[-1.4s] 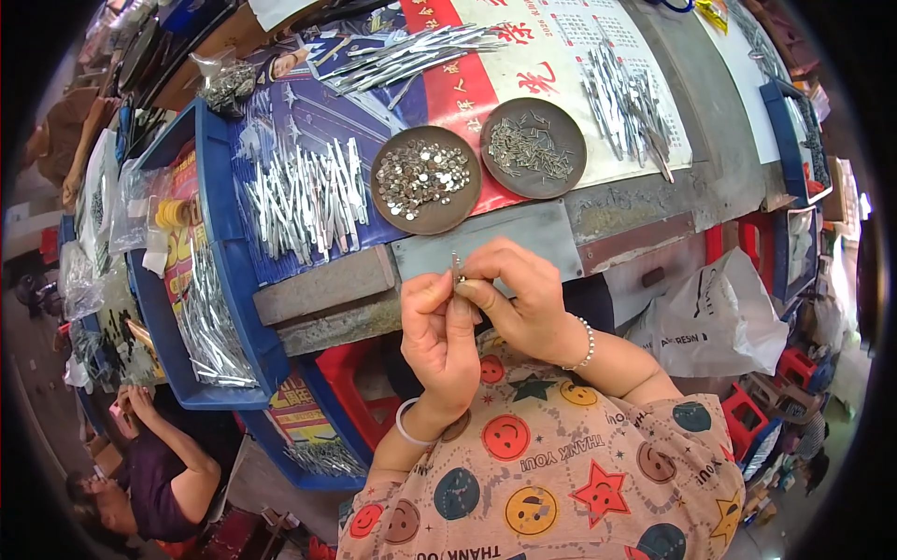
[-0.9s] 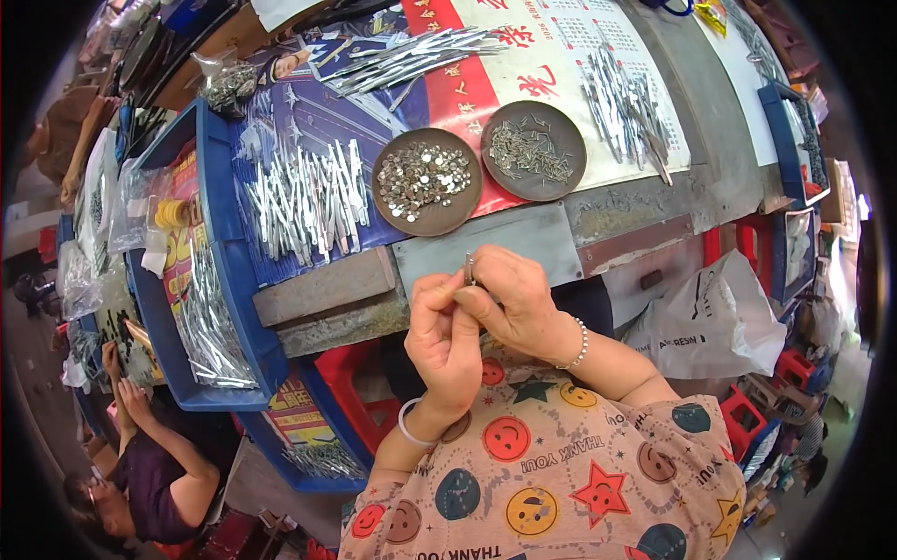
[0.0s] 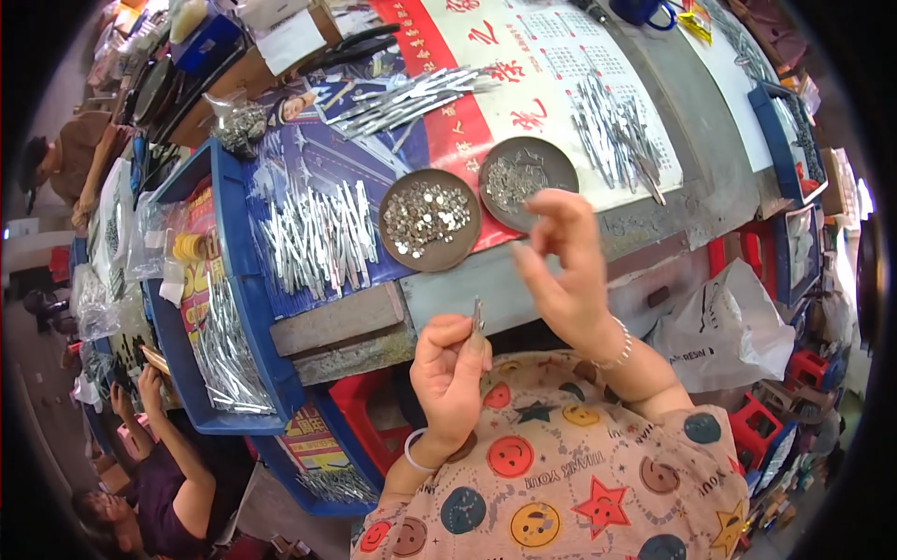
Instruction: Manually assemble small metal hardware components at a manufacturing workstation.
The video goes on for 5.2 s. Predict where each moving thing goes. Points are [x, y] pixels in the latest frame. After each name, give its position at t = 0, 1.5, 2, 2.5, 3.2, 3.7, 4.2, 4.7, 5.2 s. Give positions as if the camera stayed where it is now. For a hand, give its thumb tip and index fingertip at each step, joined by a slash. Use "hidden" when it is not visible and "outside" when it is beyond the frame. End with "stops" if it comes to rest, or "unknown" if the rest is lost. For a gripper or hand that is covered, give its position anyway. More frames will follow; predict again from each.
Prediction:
slim silver metal strip: [478, 319] [512, 341] [518, 338] [524, 327] [518, 312] [519, 341] [520, 358] [524, 355] [495, 353]
left hand: [479, 343]/[471, 331] [508, 364]/[506, 347] [514, 355]/[513, 342] [518, 343]/[520, 328] [518, 330]/[517, 313] [510, 359]/[507, 342] [513, 375]/[507, 368] [520, 374]/[518, 364] [495, 371]/[488, 358]
right hand: [504, 280]/[521, 224] [642, 547]/outside [714, 514]/outside [634, 296]/[624, 300] [598, 313]/[598, 297] [514, 363]/[530, 352] [536, 331]/[546, 328] [528, 332]/[532, 309] [500, 360]/[507, 342]

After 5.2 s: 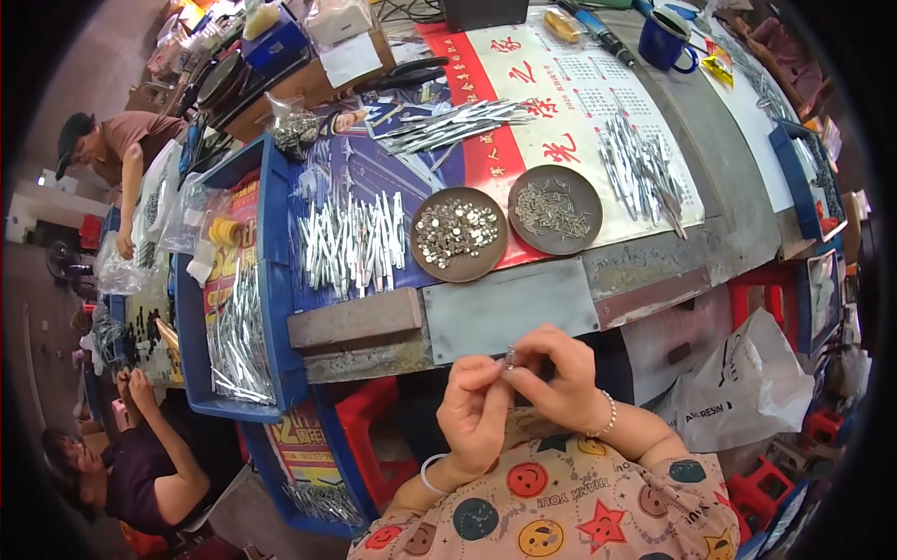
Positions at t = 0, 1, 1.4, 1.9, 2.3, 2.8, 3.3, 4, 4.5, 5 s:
slim silver metal strip: [506, 364] [523, 356] [528, 362] [520, 360] [512, 357] [523, 386] [424, 354] hidden hidden hidden
left hand: [504, 384]/[498, 368] [516, 384]/[511, 367] [520, 386]/[512, 372] [516, 382]/[510, 370] [509, 378]/[502, 370] [515, 386]/[533, 389] [416, 335]/[424, 327] [483, 334]/[473, 298] [519, 330]/[502, 270] [466, 139]/[467, 130]
right hand: [510, 373]/[519, 353] [513, 363]/[532, 363] [517, 363]/[532, 364] [517, 359]/[527, 360] [511, 352]/[522, 359] [528, 356]/[533, 375] [514, 380]/[508, 368] [506, 384]/[468, 368] [597, 430]/[491, 349] [583, 344]/[584, 316]

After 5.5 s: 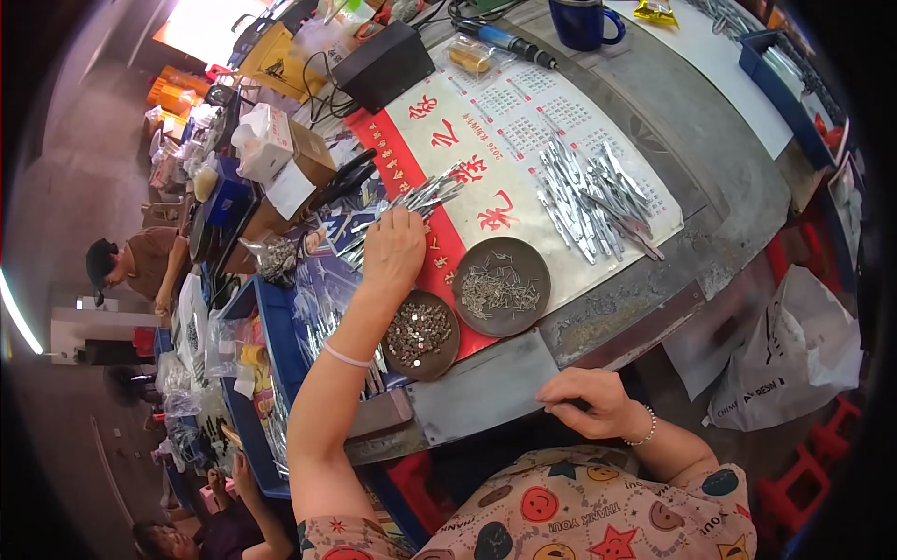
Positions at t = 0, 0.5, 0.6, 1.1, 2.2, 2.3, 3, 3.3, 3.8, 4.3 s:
slim silver metal strip: hidden hidden hidden hidden [460, 431] [462, 430] [488, 450] [495, 451] [483, 448] [456, 434]
tiny metal spring: hidden hidden hidden hidden hidden hidden hidden [495, 288] [491, 276] [482, 333]
left hand: [411, 230]/[409, 229] [420, 236]/[419, 229] [421, 235]/[421, 223] [399, 241]/[399, 229] [449, 432]/[440, 421] [451, 432]/[442, 421] [473, 453]/[472, 440] [480, 455]/[477, 443] [479, 459]/[479, 443] [448, 442]/[460, 437]
right hand: [553, 410]/[549, 399] [554, 397]/[549, 392] [554, 395]/[549, 390] [554, 395]/[546, 389] [510, 282]/[510, 276] [510, 282]/[510, 276] [507, 275]/[508, 265] [498, 283]/[506, 273] [502, 279]/[499, 276] [495, 335]/[485, 327]

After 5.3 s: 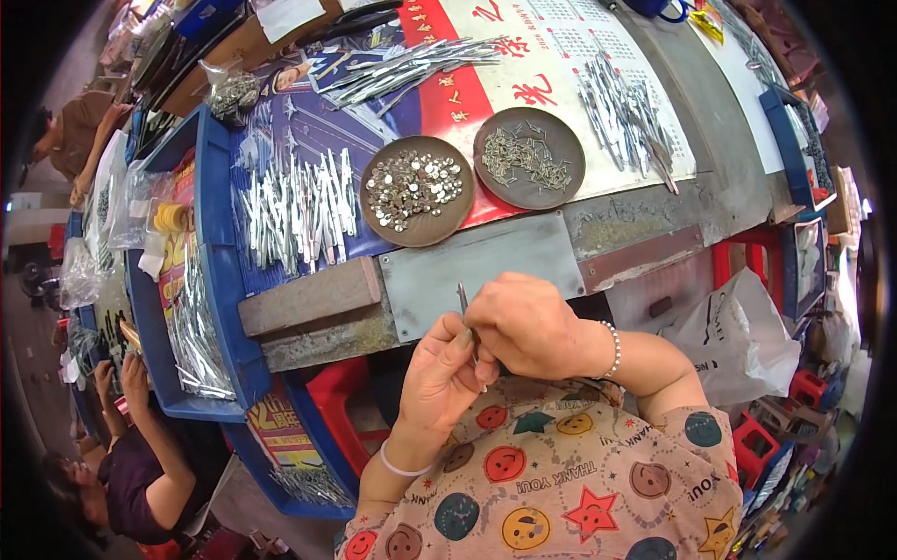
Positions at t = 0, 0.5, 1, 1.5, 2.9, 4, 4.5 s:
slim silver metal strip: [467, 319] [490, 334] [496, 339] [490, 334] [495, 352] [507, 361] [443, 341]
left hand: [458, 334]/[469, 333] [480, 351]/[484, 354] [493, 356]/[492, 357] [488, 356]/[486, 357] [491, 377]/[489, 381] [490, 369]/[509, 352] [439, 362]/[449, 343]
right hand: [479, 326]/[475, 321] [500, 338]/[504, 336] [498, 371]/[497, 350] [498, 339]/[503, 317] [499, 369]/[515, 355] [511, 374]/[495, 355] [464, 244]/[449, 214]

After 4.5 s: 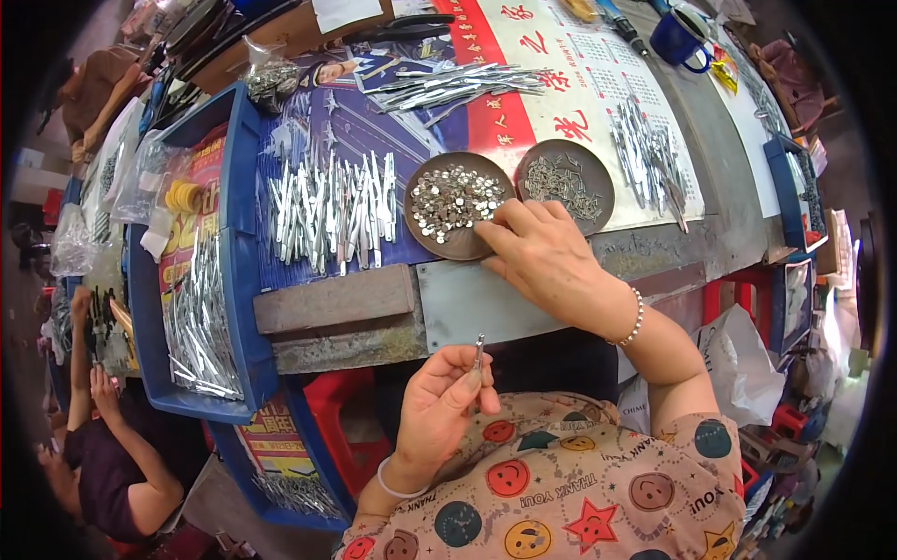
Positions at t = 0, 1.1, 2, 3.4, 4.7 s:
slim silver metal strip: [478, 357] [496, 352] [542, 355] [548, 338] [565, 337]
left hand: [474, 377]/[483, 359] [489, 372]/[490, 348] [529, 381]/[535, 357] [537, 363]/[540, 345] [548, 365]/[557, 344]
right hand: [499, 264]/[490, 234] [530, 376]/[532, 367] [536, 368]/[550, 348] [542, 343]/[546, 341] [564, 347]/[565, 333]

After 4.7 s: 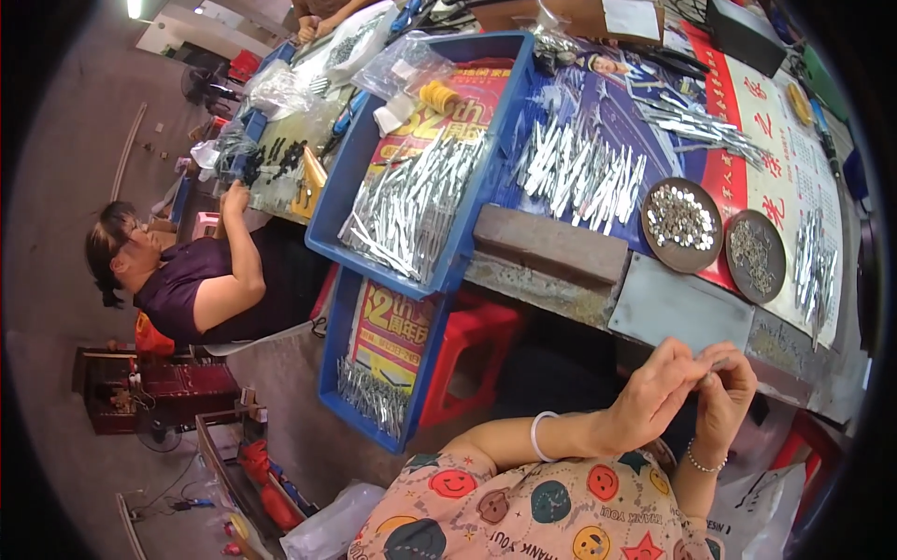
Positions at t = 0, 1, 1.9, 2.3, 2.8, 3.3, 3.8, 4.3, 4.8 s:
slim silver metal strip: [711, 365] [709, 347] [720, 376] [693, 343] [695, 348] [682, 371] [672, 380] [663, 371] [680, 355]
small round metal cap: hidden hidden hidden [691, 349] [693, 356] [680, 377] [671, 385] [662, 376] [678, 362]
left hand: [690, 380]/[708, 363] [690, 368]/[699, 353] [697, 397]/[713, 375] [674, 362]/[686, 341] [678, 366]/[690, 346] [666, 387]/[667, 377] [656, 393]/[663, 377] [650, 383]/[658, 365] [663, 380]/[667, 355]
right hand: [704, 375]/[708, 367] [709, 355]/[706, 355] [731, 378]/[712, 384] [690, 344]/[689, 348] [682, 354]/[687, 358] [687, 365]/[744, 326] [655, 390]/[663, 385] [685, 364]/[710, 341] [671, 353]/[679, 360]

